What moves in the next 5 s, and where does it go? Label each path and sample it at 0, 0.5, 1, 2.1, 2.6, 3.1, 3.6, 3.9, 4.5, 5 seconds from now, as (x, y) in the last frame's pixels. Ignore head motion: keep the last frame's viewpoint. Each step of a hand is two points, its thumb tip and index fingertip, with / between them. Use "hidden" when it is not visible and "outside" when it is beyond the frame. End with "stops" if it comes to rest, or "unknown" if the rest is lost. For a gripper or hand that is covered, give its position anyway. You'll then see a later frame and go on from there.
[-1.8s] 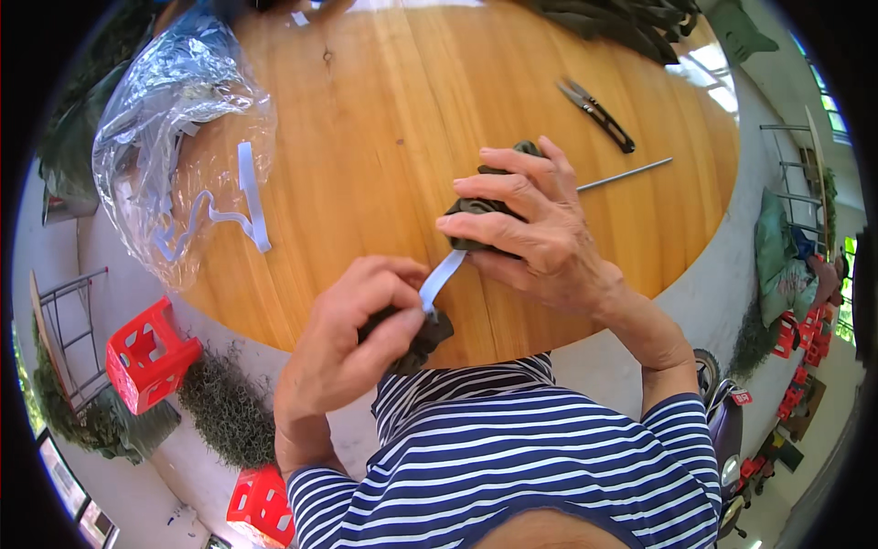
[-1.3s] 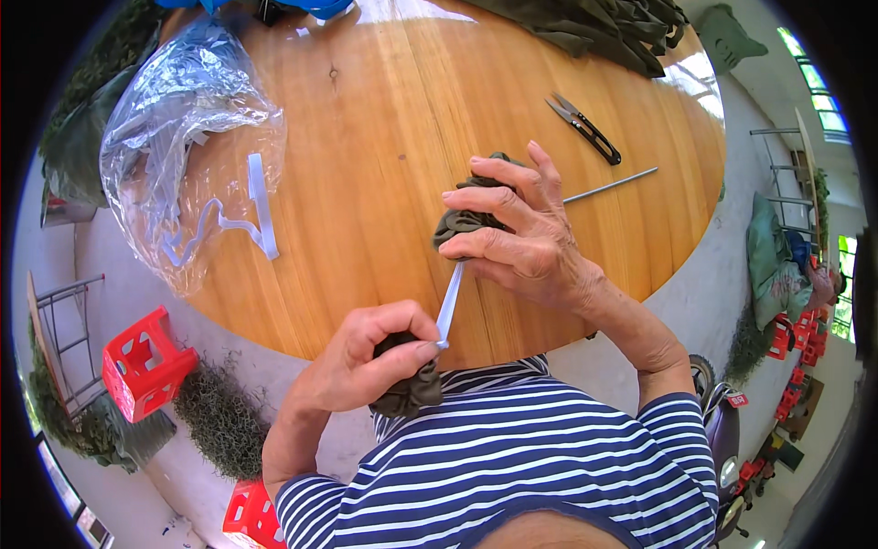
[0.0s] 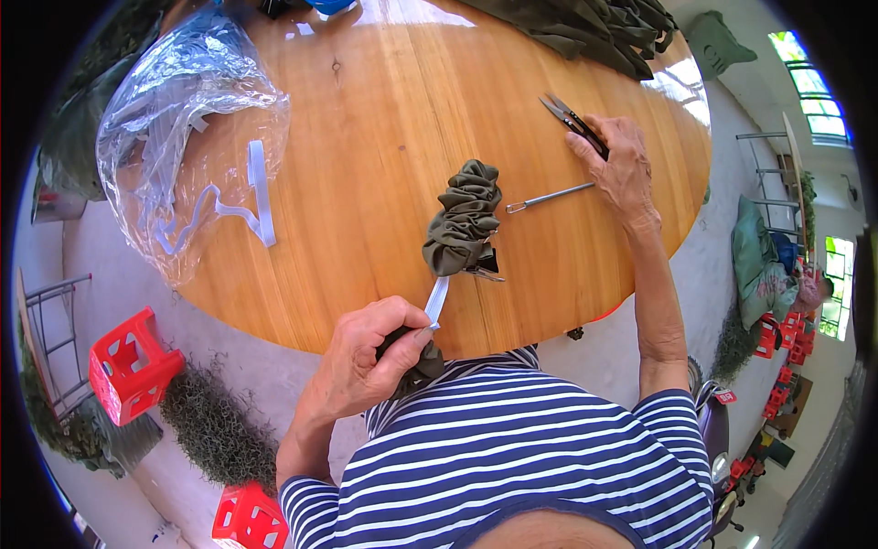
olive green scrunchie with white elastic: (416, 362) (439, 365) (440, 367) (433, 386) (444, 377) (445, 378) (447, 379) (448, 381) (441, 382) (454, 395)
black thread snips: (578, 128) (553, 286) (487, 306) (474, 247) (531, 306) (473, 312) (472, 322) (473, 314) (478, 166) (478, 166)
left hand: (424, 338)/(421, 330) (431, 346)/(432, 339) (433, 347)/(434, 339) (442, 349)/(446, 351) (446, 334)/(449, 329) (448, 340)/(449, 333) (449, 348)/(448, 342) (450, 348)/(450, 340) (436, 353)/(440, 348) (457, 369)/(459, 362)
right hand: (578, 138)/(595, 114) (571, 269)/(536, 279) (498, 311)/(499, 319) (501, 245)/(478, 223) (520, 312)/(531, 328) (481, 312)/(503, 351) (473, 306)/(505, 348) (479, 303)/(512, 347) (485, 308)/(474, 287) (477, 320)/(466, 300)

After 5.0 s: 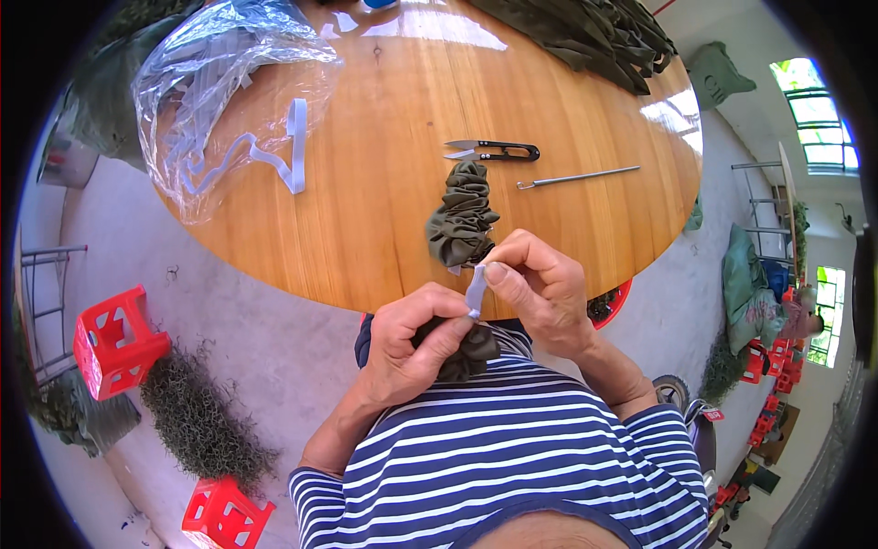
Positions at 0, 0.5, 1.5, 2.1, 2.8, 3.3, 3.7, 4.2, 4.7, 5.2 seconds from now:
olive green scrunchie with white elastic: (464, 349) (469, 343) (467, 347) (491, 336) (538, 371) (557, 319) hidden hidden hidden hidden
left hand: (468, 324)/(470, 318) (453, 293)/(461, 291) (465, 302)/(465, 282) (491, 342)/(502, 331) (522, 315)/(521, 316) (553, 331)/(543, 332) (510, 349)/(509, 340) (415, 285)/(437, 271) (403, 265)/(398, 238) (438, 272)/(428, 255)
right hand: (492, 271)/(482, 254) (487, 309)/(476, 309) (481, 285)/(474, 292) (506, 322)/(511, 312) (551, 338)/(565, 338) (570, 321)/(573, 321) (615, 283)/(621, 279) (498, 304)/(515, 255) (453, 303)/(488, 214) (486, 222)/(460, 212)

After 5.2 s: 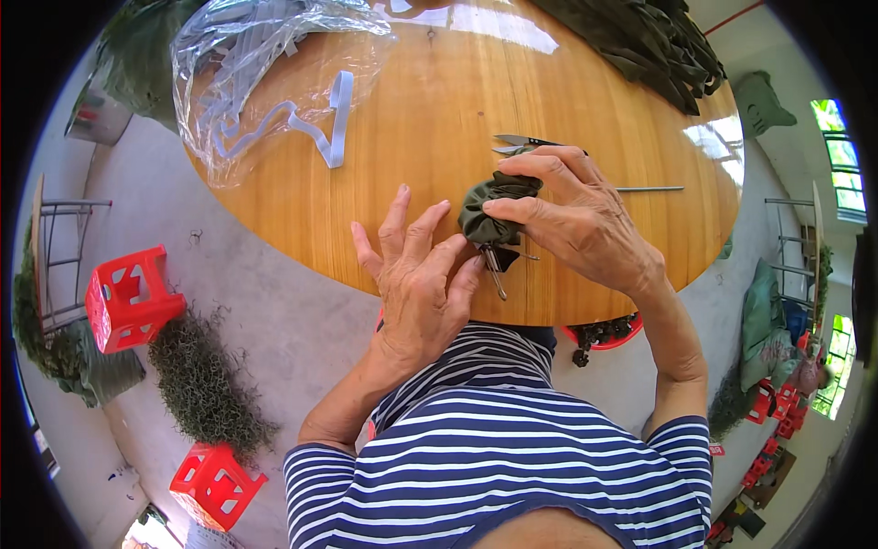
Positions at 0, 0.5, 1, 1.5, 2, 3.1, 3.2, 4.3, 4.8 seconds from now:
olive green scrunchie with white elastic: (494, 206) (504, 206) (521, 194) (522, 203) (550, 244) (515, 219) (513, 222) (511, 252) (518, 256)
black binder clip: (501, 258) (501, 258) (507, 246) (509, 258) (503, 244) (489, 220) (487, 218) (577, 116) (580, 82)
left hand: (473, 268)/(464, 248) (473, 254)/(471, 241) (477, 219)/(485, 210) (477, 217)/(486, 207) (453, 170)/(454, 161) (482, 156)/(492, 166) (481, 155)/(491, 165) (497, 143)/(502, 173) (528, 167)/(522, 192)
right hand: (530, 223)/(504, 208) (531, 229)/(515, 213) (531, 230)/(509, 167) (527, 255)/(506, 185) (536, 243)/(524, 226) (485, 256)/(481, 204) (487, 250)/(490, 200) (589, 86)/(595, 108) (554, 174)/(552, 180)

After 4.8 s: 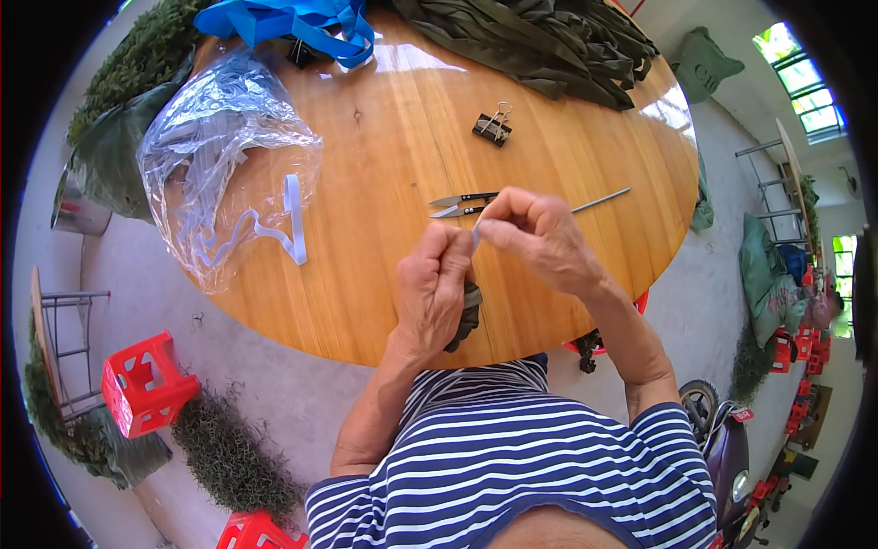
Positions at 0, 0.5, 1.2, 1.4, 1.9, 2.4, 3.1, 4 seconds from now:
olive green scrunchie with white elastic: (466, 309) (473, 306) (477, 295) (480, 291) (484, 298) (468, 309) (473, 307) (494, 322)
left hand: (458, 229)/(460, 251) (448, 239)/(459, 240) (440, 242)/(454, 219) (456, 250)/(448, 215) (471, 248)/(474, 230) (448, 231)/(459, 237) (484, 259)/(480, 248) (484, 306)/(488, 299)
right hand: (483, 228)/(486, 232) (466, 251)/(461, 229) (470, 258)/(479, 219) (476, 254)/(483, 221) (486, 249)/(488, 244) (471, 278)/(478, 274) (496, 257)/(481, 257) (499, 288)/(503, 278)

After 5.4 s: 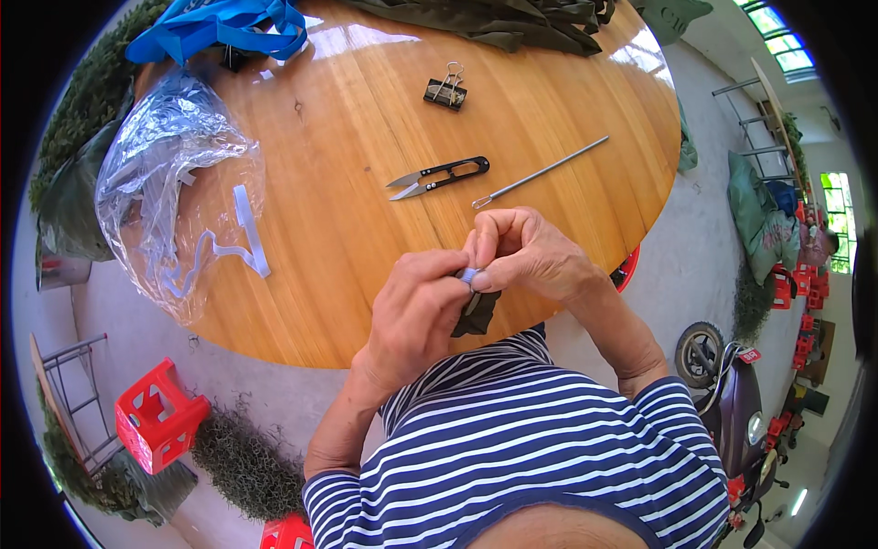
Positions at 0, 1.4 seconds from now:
olive green scrunchie with white elastic: (475, 307) (502, 320)
left hand: (470, 291)/(464, 275) (492, 281)/(490, 265)
right hand: (480, 284)/(489, 261) (504, 277)/(513, 272)

